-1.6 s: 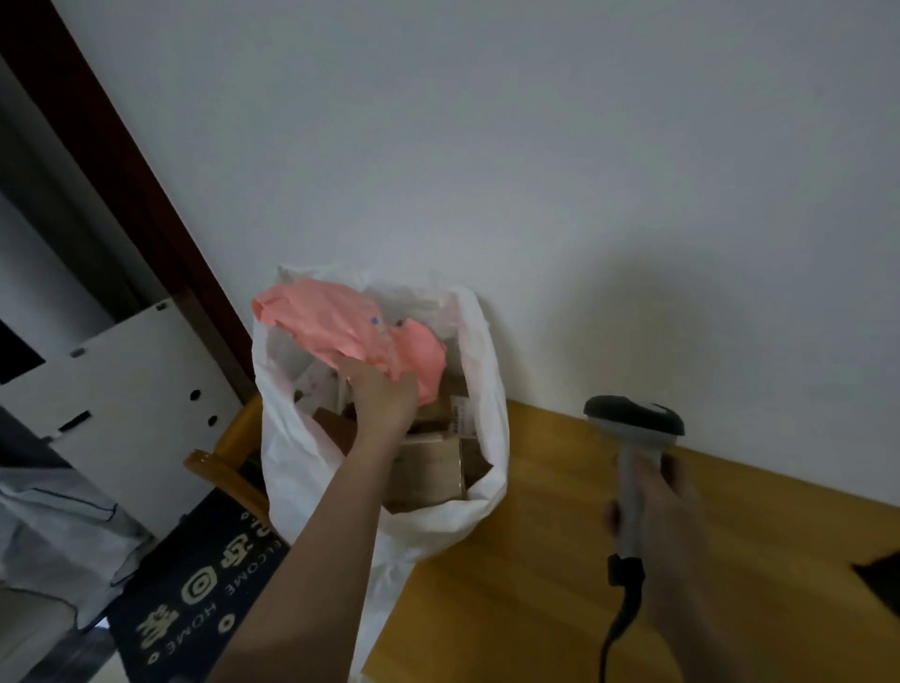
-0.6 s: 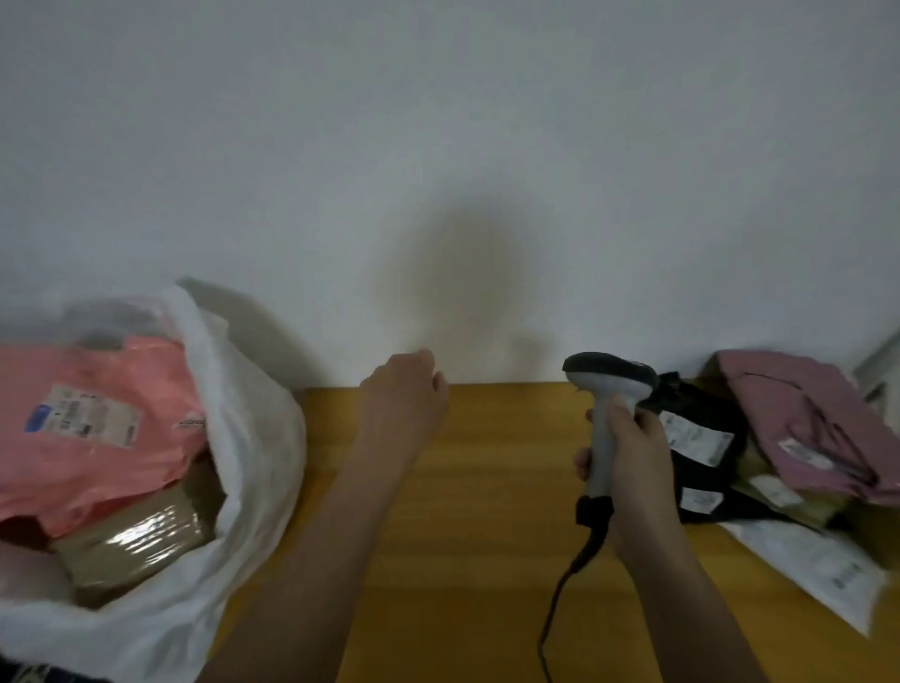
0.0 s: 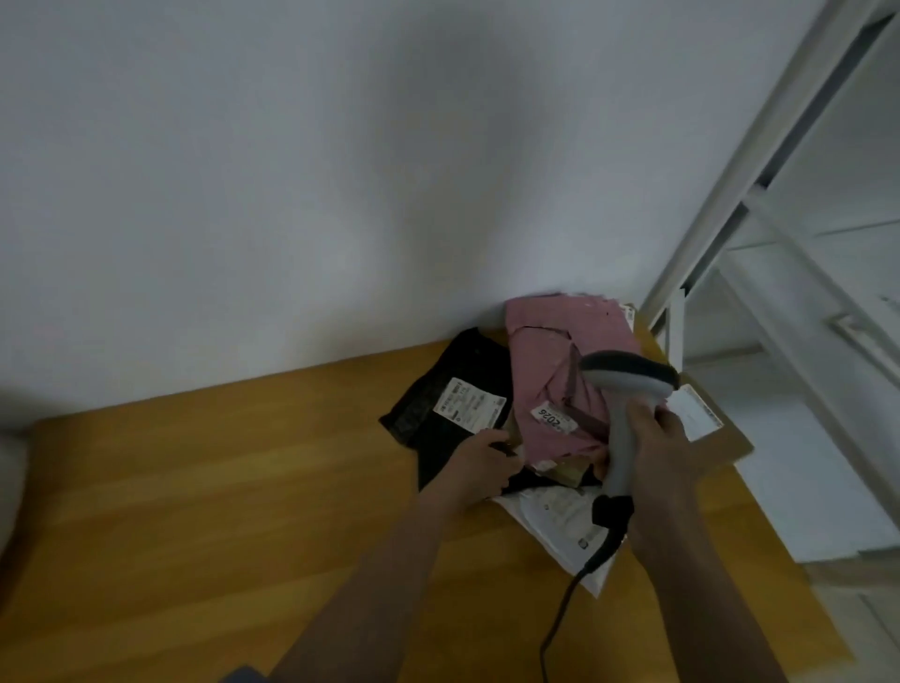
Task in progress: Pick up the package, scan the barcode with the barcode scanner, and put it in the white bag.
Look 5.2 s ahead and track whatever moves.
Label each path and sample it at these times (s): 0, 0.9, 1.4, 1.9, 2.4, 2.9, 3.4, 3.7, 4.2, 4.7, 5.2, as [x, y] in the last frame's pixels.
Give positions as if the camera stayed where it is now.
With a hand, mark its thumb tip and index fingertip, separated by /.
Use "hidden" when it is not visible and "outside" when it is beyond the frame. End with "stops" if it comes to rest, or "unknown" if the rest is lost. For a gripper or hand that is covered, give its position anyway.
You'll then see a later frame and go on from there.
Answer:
gray barcode scanner: [624, 415] [468, 403] [390, 454] [367, 483] [341, 496] [358, 513] [274, 523] [236, 520] [235, 506] [304, 471] [239, 440]
mauve plastic mailer: [562, 373] [294, 429] [269, 534] [280, 532] [281, 536] [255, 528] [241, 537] [243, 538] [251, 530] [222, 515] outside
left hand: [519, 457]/[513, 448] [227, 403]/[220, 424] [335, 569]/[332, 546] [327, 604]/[313, 559] [296, 637]/[315, 597] [295, 624]/[306, 562] [253, 622]/[260, 612] [255, 609]/[258, 610] [254, 593]/[263, 593] [200, 566]/[185, 557] outside
right hand: [637, 393]/[626, 394] [465, 376]/[458, 384] [381, 431]/[378, 438] [355, 463]/[355, 471] [326, 477]/[330, 489] [351, 490]/[349, 513] [260, 500]/[255, 520] [217, 492]/[220, 525] [209, 482]/[233, 515] [268, 474]/[285, 478] [157, 472]/[210, 453]

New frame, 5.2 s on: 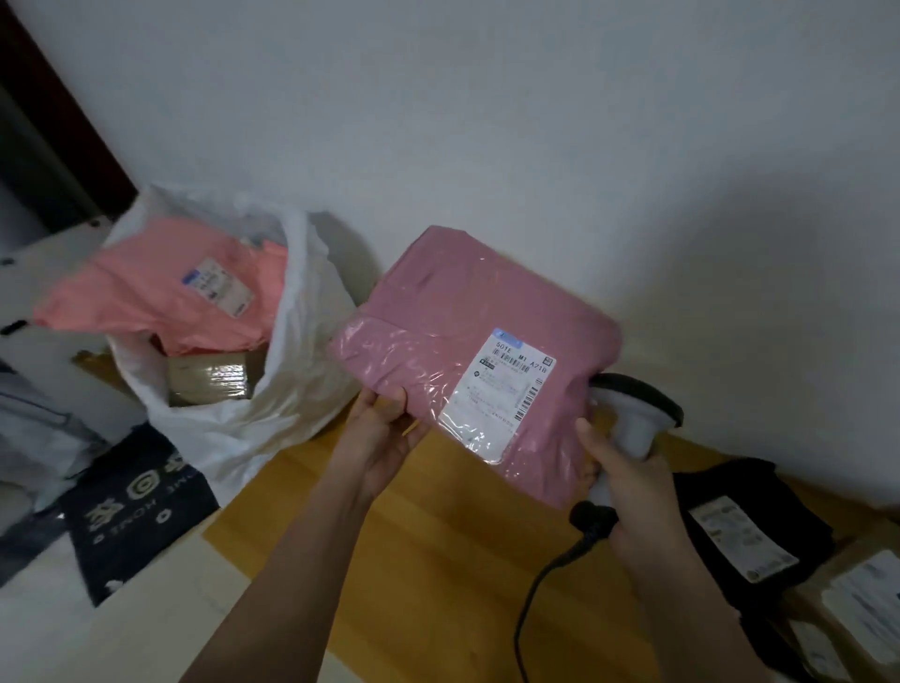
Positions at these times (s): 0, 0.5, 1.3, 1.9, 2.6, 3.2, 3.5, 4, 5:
gray barcode scanner: [629, 434] [437, 340] [302, 302] [353, 319] [757, 538] outside [883, 646] [831, 618] [699, 586]
mauve plastic mailer: [481, 359] [276, 255] [205, 279] [183, 259] [279, 322] stops
black plastic mailer: [745, 535] [745, 535] [745, 535] [745, 535] [745, 535] [745, 535] [716, 532] [713, 527] [526, 522]
left hand: [411, 393]/[410, 371] [227, 296]/[200, 269] [169, 263]/[149, 230] [246, 263]/[259, 246] [551, 445]/[565, 443] [695, 605]/[721, 587] [664, 594]/[686, 552] [680, 597]/[711, 552] [535, 613]/[537, 558]
right hand: [578, 420]/[586, 427] [382, 355]/[412, 340] [269, 308]/[294, 292] [324, 322]/[348, 304] [701, 512]/[743, 503] [857, 625]/[889, 614] [825, 625]/[855, 617] [778, 605]/[803, 590] [662, 580]/[680, 558]

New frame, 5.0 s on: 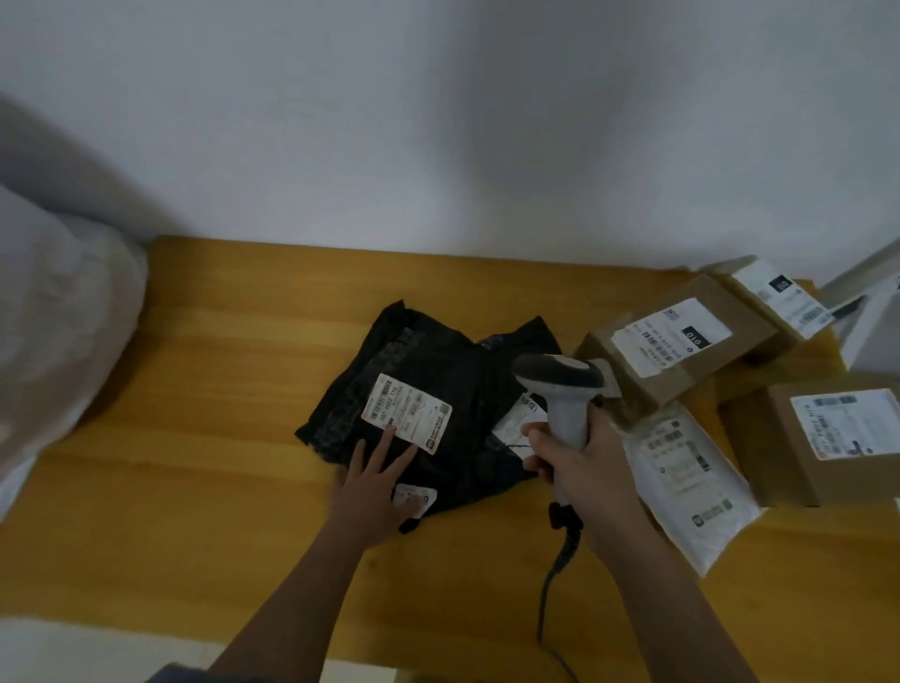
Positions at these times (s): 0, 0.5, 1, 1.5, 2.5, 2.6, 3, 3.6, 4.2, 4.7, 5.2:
gray barcode scanner: [565, 415] [474, 417] [407, 429] [365, 428] [335, 438] [308, 416] outside outside [108, 436] [608, 507] [576, 539]
black plastic mailer: [394, 408] [368, 459] [350, 449] [343, 449] [280, 436] [259, 413] outside outside outside stops
black taped plastic mailer: [509, 408] [509, 408] [509, 408] [509, 408] [509, 408] [509, 408] [509, 408] [509, 408] [509, 408] [448, 514] [449, 504]
left hand: [424, 495]/[414, 440] [347, 512]/[279, 531] [305, 507]/[294, 491] [288, 509]/[281, 488] [191, 523]/[181, 504] [140, 507]/[121, 486] outside outside outside [422, 544]/[427, 503] [457, 572]/[444, 523]
right hand: [529, 425]/[543, 395] [441, 428]/[453, 435] [393, 406]/[387, 414] [353, 406]/[347, 422] [301, 386]/[282, 400] [274, 365]/[261, 369] outside outside [72, 386]/[95, 381] [610, 472]/[585, 454] [566, 509]/[553, 507]

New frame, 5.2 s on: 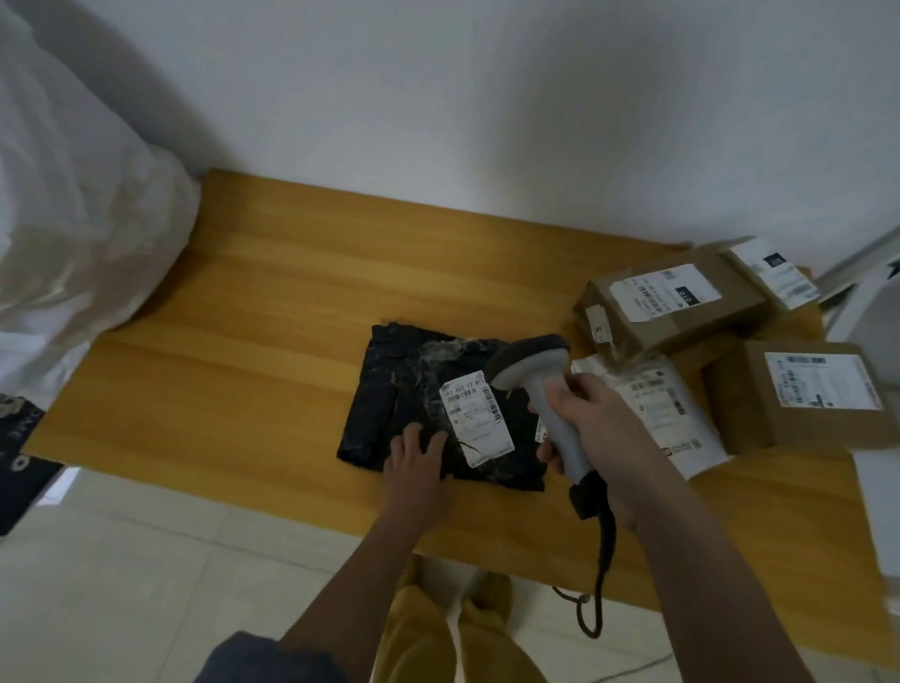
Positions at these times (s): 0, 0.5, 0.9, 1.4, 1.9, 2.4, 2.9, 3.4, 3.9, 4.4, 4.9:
gray barcode scanner: [550, 403] [535, 394] [531, 389] [552, 356] [341, 216] outside outside [21, 117] [6, 75] [33, 131] [63, 220]
black taped plastic mailer: [447, 408] [444, 408] [440, 406] [422, 391] [183, 213] outside outside outside outside outside outside
large white bag: [77, 225] [77, 225] [77, 225] [77, 225] [77, 225] [77, 225] [77, 225] [77, 225] outside outside outside
left hand: [447, 471]/[441, 431] [434, 455]/[428, 462] [432, 463]/[432, 460] [387, 406]/[381, 382] [32, 209]/[38, 164] outside outside outside outside outside outside
right hand: [544, 375]/[535, 381] [532, 364]/[518, 377] [527, 359]/[515, 370] [535, 326]/[533, 329] [282, 213]/[311, 201] outside outside outside outside outside/[44, 134] outside/[46, 243]

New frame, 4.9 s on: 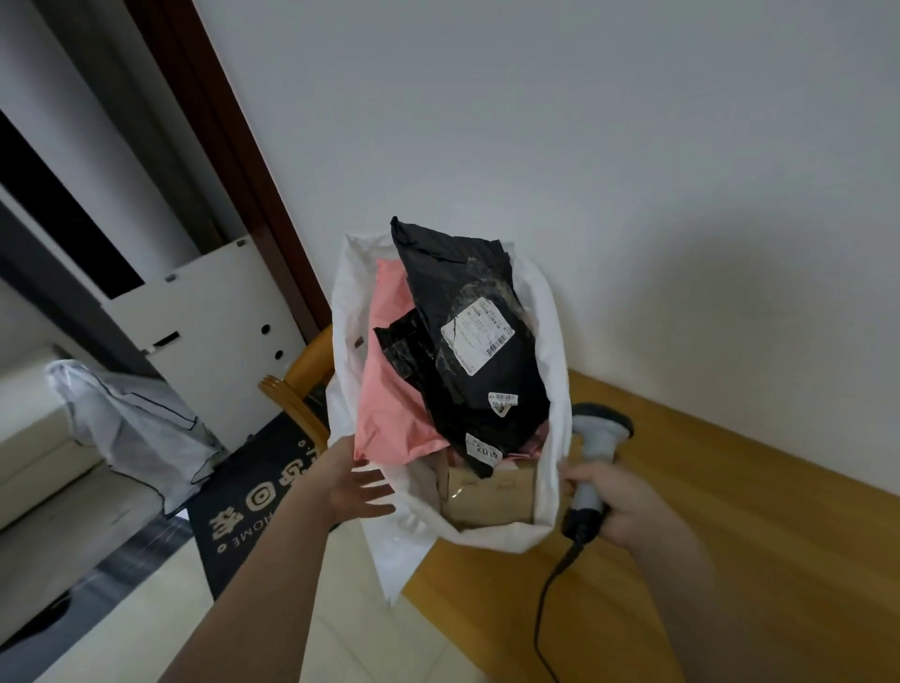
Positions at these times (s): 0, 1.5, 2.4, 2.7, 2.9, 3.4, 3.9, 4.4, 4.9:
gray barcode scanner: [595, 458] [596, 252] [568, 175] [569, 163] [570, 196] [627, 236] [586, 332] [506, 413] [568, 394]
large white bag: [447, 415] [452, 403] [463, 371] [452, 359] [454, 366] [448, 380] [441, 399] [433, 418] [436, 402]
left hand: [377, 434]/[387, 455] [328, 261]/[320, 268] [325, 207]/[334, 207] [337, 170]/[343, 172] [342, 202]/[349, 206] [335, 219]/[323, 229] [357, 303]/[341, 320] [327, 369]/[331, 376] [287, 323]/[284, 329]
right hand: [552, 477]/[558, 463] [558, 267]/[577, 250] [539, 193]/[556, 182] [537, 182]/[557, 168] [542, 203]/[556, 197] [593, 242]/[616, 235] [537, 323]/[567, 331] [457, 421]/[491, 418] [519, 387]/[531, 399]

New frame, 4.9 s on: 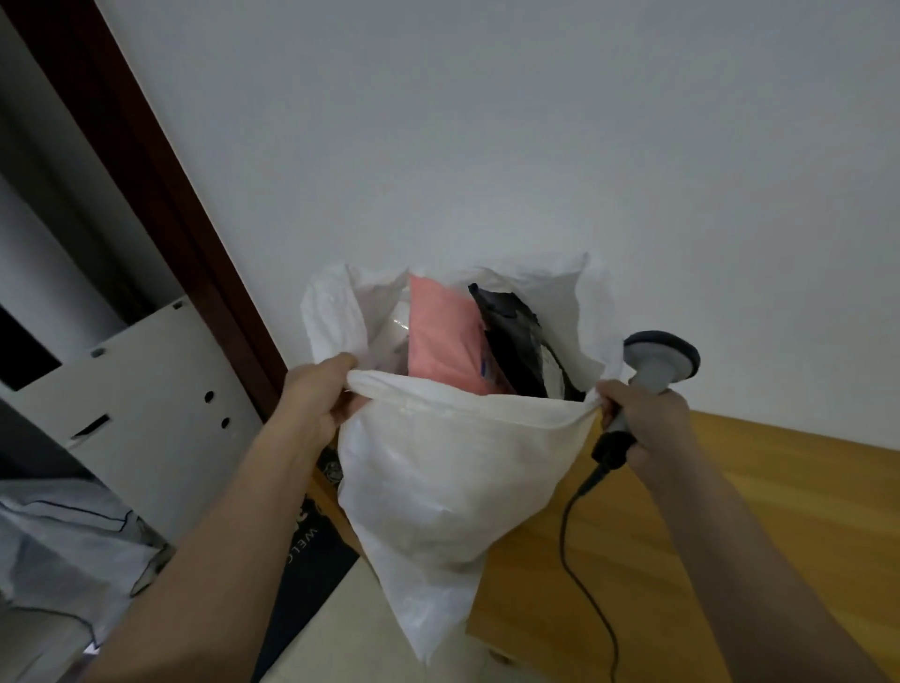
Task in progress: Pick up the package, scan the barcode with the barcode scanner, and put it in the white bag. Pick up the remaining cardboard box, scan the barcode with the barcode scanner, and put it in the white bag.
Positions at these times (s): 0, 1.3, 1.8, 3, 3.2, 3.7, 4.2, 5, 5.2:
gray barcode scanner: [647, 383] outside outside outside outside outside outside outside outside
large white bag: [457, 430] [430, 403] stops
long cardboard box: hidden outside outside outside outside outside outside outside [854, 582]
left hand: [360, 364]/[358, 370] outside outside outside outside [865, 644]/[816, 668] outside outside/[886, 649] [886, 633]/[848, 629]
right hand: [596, 386]/[615, 394] outside outside outside outside outside outside outside outside

